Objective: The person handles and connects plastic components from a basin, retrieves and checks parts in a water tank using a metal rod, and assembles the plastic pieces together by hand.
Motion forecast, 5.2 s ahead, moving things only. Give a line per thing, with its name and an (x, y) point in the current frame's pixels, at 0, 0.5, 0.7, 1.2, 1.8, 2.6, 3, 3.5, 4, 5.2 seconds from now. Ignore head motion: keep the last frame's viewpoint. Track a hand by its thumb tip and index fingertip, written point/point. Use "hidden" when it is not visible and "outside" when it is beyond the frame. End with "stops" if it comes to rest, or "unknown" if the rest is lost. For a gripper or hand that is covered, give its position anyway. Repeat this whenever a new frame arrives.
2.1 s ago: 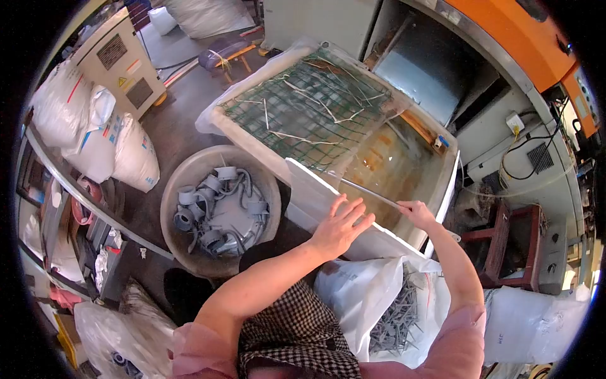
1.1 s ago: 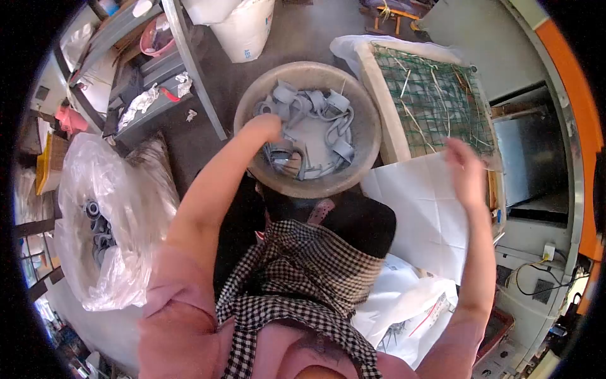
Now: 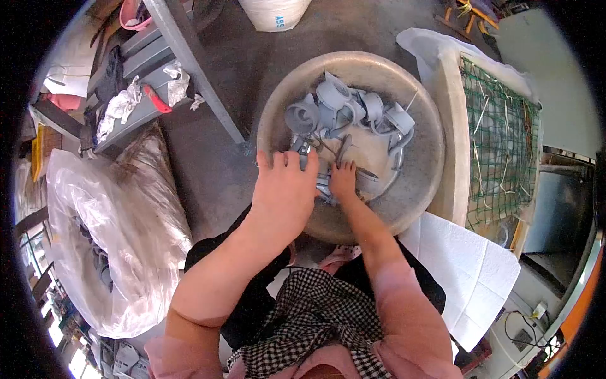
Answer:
bunch of grey plastic handled collars: (341, 156) (375, 153) (399, 179) (451, 197) (382, 239) (392, 210) (400, 210) (412, 204) (389, 194) (329, 126)
left hand: (310, 188)/(309, 153) (360, 210)/(343, 175) (400, 230)/(393, 185) (423, 206)/(428, 189) (387, 131)/(384, 160) (380, 139)/(363, 141) (380, 150)/(365, 154) (361, 137)/(346, 142) (355, 148)/(343, 150) (371, 142)/(355, 142)
right hand: (331, 178)/(332, 158) (366, 153)/(392, 126) (411, 167)/(429, 144) (454, 222)/(484, 198) (427, 229)/(456, 183) (405, 209)/(428, 180) (411, 217)/(439, 188) (412, 219)/(447, 178) (405, 202)/(428, 190) (391, 122)/(414, 106)

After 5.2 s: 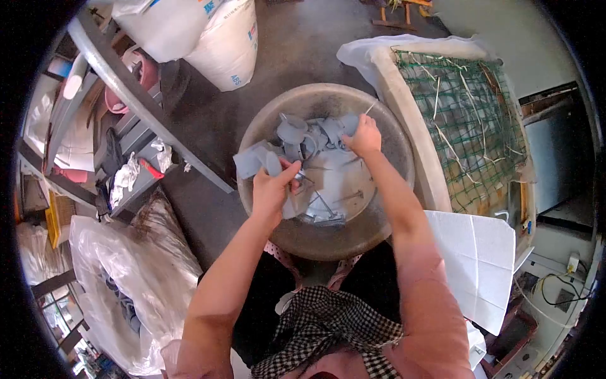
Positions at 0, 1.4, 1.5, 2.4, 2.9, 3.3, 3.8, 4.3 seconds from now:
white foam board: (464, 262) (464, 262) (464, 262) (464, 262) (463, 280) (463, 253) (464, 287) (468, 281)
bunch of grey plastic handled collars: (261, 161) (361, 180) (359, 174) (81, 337) hidden hidden hidden hidden
left hand: (299, 163)/(289, 166) (361, 264)/(364, 236) (361, 263)/(360, 235) (107, 345)/(101, 337) (91, 271)/(90, 275) (301, 334)/(296, 320) (481, 310)/(504, 305) (483, 306)/(493, 302)
right hand: (344, 138)/(361, 115) (375, 192)/(375, 168) (375, 181)/(375, 165) (393, 172)/(395, 166) (498, 292)/(511, 275) (493, 316)/(506, 305) (513, 315)/(515, 305) (497, 243)/(508, 231)

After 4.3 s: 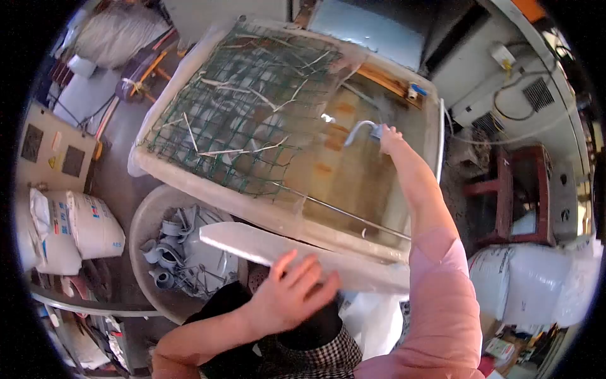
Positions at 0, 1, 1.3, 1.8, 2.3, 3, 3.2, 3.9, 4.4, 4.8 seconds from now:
white foam board: (308, 261) (346, 263) (346, 263) (346, 263) (346, 263) (346, 263) (346, 263) (346, 263) (316, 242) (327, 290)
grey plastic collar with handle: (376, 132) (360, 111) (364, 120) (352, 127) (362, 117) (354, 117) (368, 142) (343, 192) stops
thin grey plastic sprue: hidden (337, 91) (360, 121) (345, 121) (349, 91) hidden hidden (336, 128) (377, 124) hidden
left hand: (315, 293)/(330, 277) (347, 157)/(356, 124) (362, 136)/(357, 100) (349, 126)/(328, 113) (359, 165)/(360, 121) (356, 156)/(353, 137) (326, 144)/(317, 128) (267, 263)/(262, 256) (275, 239)/(268, 204) (280, 262)/(266, 246)
right hand: (383, 151)/(385, 126) (376, 146)/(363, 126) (380, 152)/(370, 136) (379, 152)/(373, 139) (379, 150)/(372, 131) (374, 153)/(368, 136) (391, 166)/(385, 145) (344, 159)/(336, 141) (377, 147)/(376, 137) (454, 360)/(441, 347)

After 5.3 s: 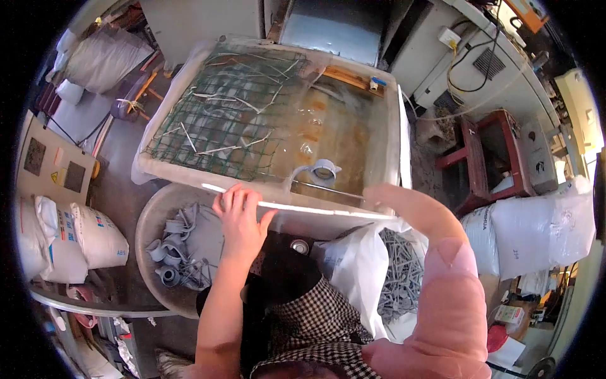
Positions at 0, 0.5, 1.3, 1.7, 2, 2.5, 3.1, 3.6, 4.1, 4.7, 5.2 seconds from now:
long metal rod: (352, 195) (356, 198) (433, 191) (436, 186) (465, 205) (470, 211) (426, 179) (418, 190) (376, 163) (384, 172) (379, 155)
grey plastic collar with handle: (323, 172) (323, 172) (330, 181) (342, 177) (350, 175) (356, 174) (319, 147) (303, 138) (291, 132) hidden hidden
right hand: (365, 206)/(370, 203) (367, 207)/(364, 198) (477, 202)/(474, 194) (485, 204)/(484, 196) (514, 227)/(513, 222) (506, 228)/(504, 226) (458, 194)/(455, 186) (451, 210)/(451, 202) (388, 171)/(390, 166) (426, 193)/(424, 189) (400, 164)/(401, 159)

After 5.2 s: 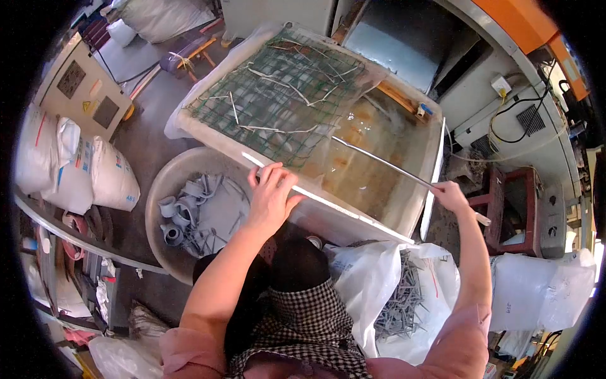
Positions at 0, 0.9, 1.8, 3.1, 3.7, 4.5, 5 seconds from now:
long metal rod: (414, 177) (393, 161) (413, 186) (403, 184) (378, 168) hidden hidden
white foam board: (327, 215) (326, 214) (327, 211) (332, 209) (335, 206) (322, 186) (322, 186)
left hand: (301, 198)/(294, 184) (304, 192)/(298, 176) (307, 190)/(301, 175) (307, 192)/(301, 176) (311, 188)/(307, 165) (164, 282)/(151, 265) (150, 259)/(143, 258)
right hand: (431, 191)/(433, 187) (398, 166)/(399, 163) (434, 199)/(433, 199) (420, 197)/(420, 191) (385, 172)/(384, 169) (446, 175)/(442, 166) (199, 221)/(195, 208)

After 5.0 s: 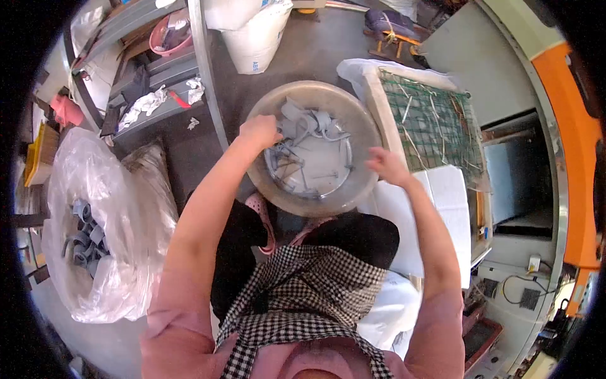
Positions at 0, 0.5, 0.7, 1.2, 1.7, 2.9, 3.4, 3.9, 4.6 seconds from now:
bunch of grey plastic handled collars: hidden hidden (275, 165) (272, 126) (278, 104) (322, 106) (300, 103) (87, 166) hidden
left hand: (281, 137)/(268, 128) (262, 134)/(252, 122) (265, 137)/(252, 138) (285, 129)/(288, 137) (295, 112)/(293, 120) (341, 124)/(337, 120) (329, 118)/(313, 127) (91, 164)/(102, 169) (257, 84)/(246, 85)
right hand: (367, 164)/(367, 151) (268, 165)/(280, 160) (272, 160)/(276, 159) (307, 127)/(318, 133) (312, 143)/(332, 144) (373, 107)/(382, 101) (381, 109)/(379, 111) (355, 113)/(355, 111) (293, 137)/(313, 124)

